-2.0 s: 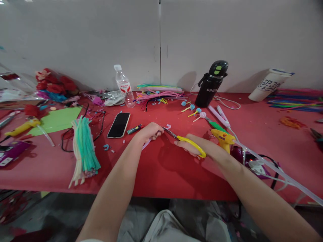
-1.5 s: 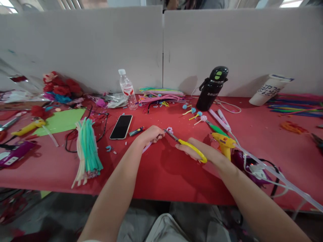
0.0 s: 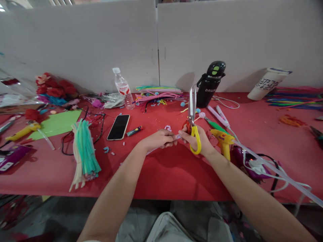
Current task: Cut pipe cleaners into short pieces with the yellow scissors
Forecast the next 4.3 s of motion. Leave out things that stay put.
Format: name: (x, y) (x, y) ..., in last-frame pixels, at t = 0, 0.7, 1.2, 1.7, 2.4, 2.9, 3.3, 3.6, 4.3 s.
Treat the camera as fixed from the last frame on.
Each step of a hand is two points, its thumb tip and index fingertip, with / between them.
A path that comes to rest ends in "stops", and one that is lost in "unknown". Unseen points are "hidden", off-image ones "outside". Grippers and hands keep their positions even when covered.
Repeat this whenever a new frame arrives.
yellow-handled scissors: (193, 126) (183, 138) (182, 139) (181, 141) (183, 140) (183, 139) (187, 130) (185, 133) (183, 135)
bunch of lilac pipe cleaners: (160, 146) (149, 122) (155, 124) (158, 125) (149, 145) (149, 145) (154, 152) (155, 152) hidden
left hand: (179, 137)/(176, 145) (154, 116)/(154, 123) (161, 120)/(161, 127) (164, 122)/(163, 129) (165, 129)/(164, 133) (165, 129)/(164, 134) (176, 141)/(175, 144) (176, 143)/(178, 146) unknown
right hand: (178, 131)/(185, 132) (177, 143)/(188, 146) (176, 145)/(185, 147) (175, 146)/(187, 149) (174, 144)/(186, 153) (177, 141)/(189, 151) (175, 136)/(183, 138) (174, 138)/(181, 137) (178, 139)/(186, 141)

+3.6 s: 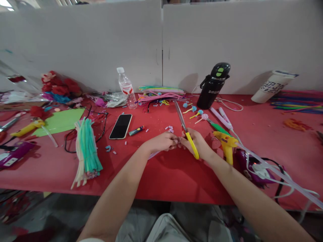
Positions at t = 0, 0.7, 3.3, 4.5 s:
yellow-handled scissors: (188, 134) (186, 136) (183, 141) (194, 127)
bunch of lilac pipe cleaners: (156, 153) hidden (150, 144) (160, 146)
right hand: (177, 139)/(183, 138) (180, 140)/(188, 142) (178, 143)/(185, 152) (179, 133)/(187, 136)

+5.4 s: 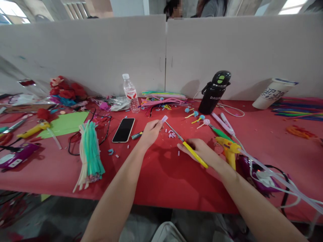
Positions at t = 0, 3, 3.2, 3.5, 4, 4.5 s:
yellow-handled scissors: (185, 144) hidden hidden (200, 132) (203, 131) (193, 138)
bunch of lilac pipe cleaners: (158, 126) (152, 147) (153, 147) (163, 149) (165, 149) (152, 136)
left hand: (163, 122)/(162, 129) (170, 132)/(168, 138) (172, 133)/(170, 140) (182, 141)/(178, 148) (184, 142)/(180, 152) (163, 122)/(162, 129)

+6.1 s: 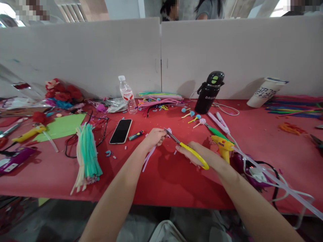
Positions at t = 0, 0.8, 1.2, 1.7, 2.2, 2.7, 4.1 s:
yellow-handled scissors: (184, 146) hidden hidden (189, 134) (191, 133) (186, 139) (183, 147)
bunch of lilac pipe cleaners: (152, 149) (152, 150) (151, 150) (158, 154) (162, 150) (148, 136) (151, 148)
left hand: (168, 133)/(166, 137) (167, 134)/(165, 137) (167, 132)/(165, 137) (177, 145)/(176, 150) (178, 145)/(176, 152) (158, 123)/(157, 129) (167, 133)/(166, 137)

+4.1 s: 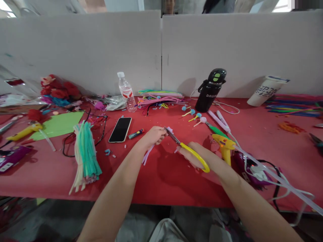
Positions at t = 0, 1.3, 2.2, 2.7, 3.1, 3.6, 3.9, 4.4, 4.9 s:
yellow-handled scissors: (185, 146) hidden (188, 136) (192, 131) (187, 134) (181, 142) (181, 142) (182, 144) (184, 144)
bunch of lilac pipe cleaners: (151, 147) (151, 147) (159, 155) (162, 147) (154, 133) (152, 128) (156, 129) (158, 133) (154, 142)
left hand: (168, 131)/(166, 136) (166, 133)/(164, 136) (175, 151)/(177, 152) (178, 143)/(175, 149) (164, 123)/(161, 130) (158, 117)/(158, 125) (164, 121)/(163, 129) (166, 125)/(162, 133) (166, 133)/(163, 136)

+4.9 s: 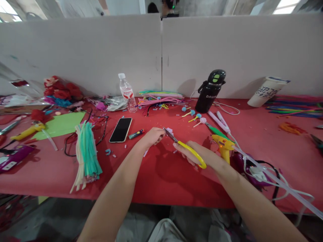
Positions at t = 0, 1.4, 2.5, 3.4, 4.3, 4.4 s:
yellow-handled scissors: (183, 145) (187, 134) (181, 143) (181, 145) stops
bunch of lilac pipe cleaners: (153, 143) (157, 153) (151, 131) (155, 138) (154, 147) (153, 149)
left hand: (166, 133)/(162, 136) (178, 146)/(177, 151) (158, 119)/(157, 126) (165, 127)/(163, 134) (167, 133)/(165, 137) (167, 133)/(165, 137)
right hand: (174, 147)/(190, 161) (175, 142)/(180, 148) (175, 149)/(186, 151) (174, 149)/(184, 155) unknown

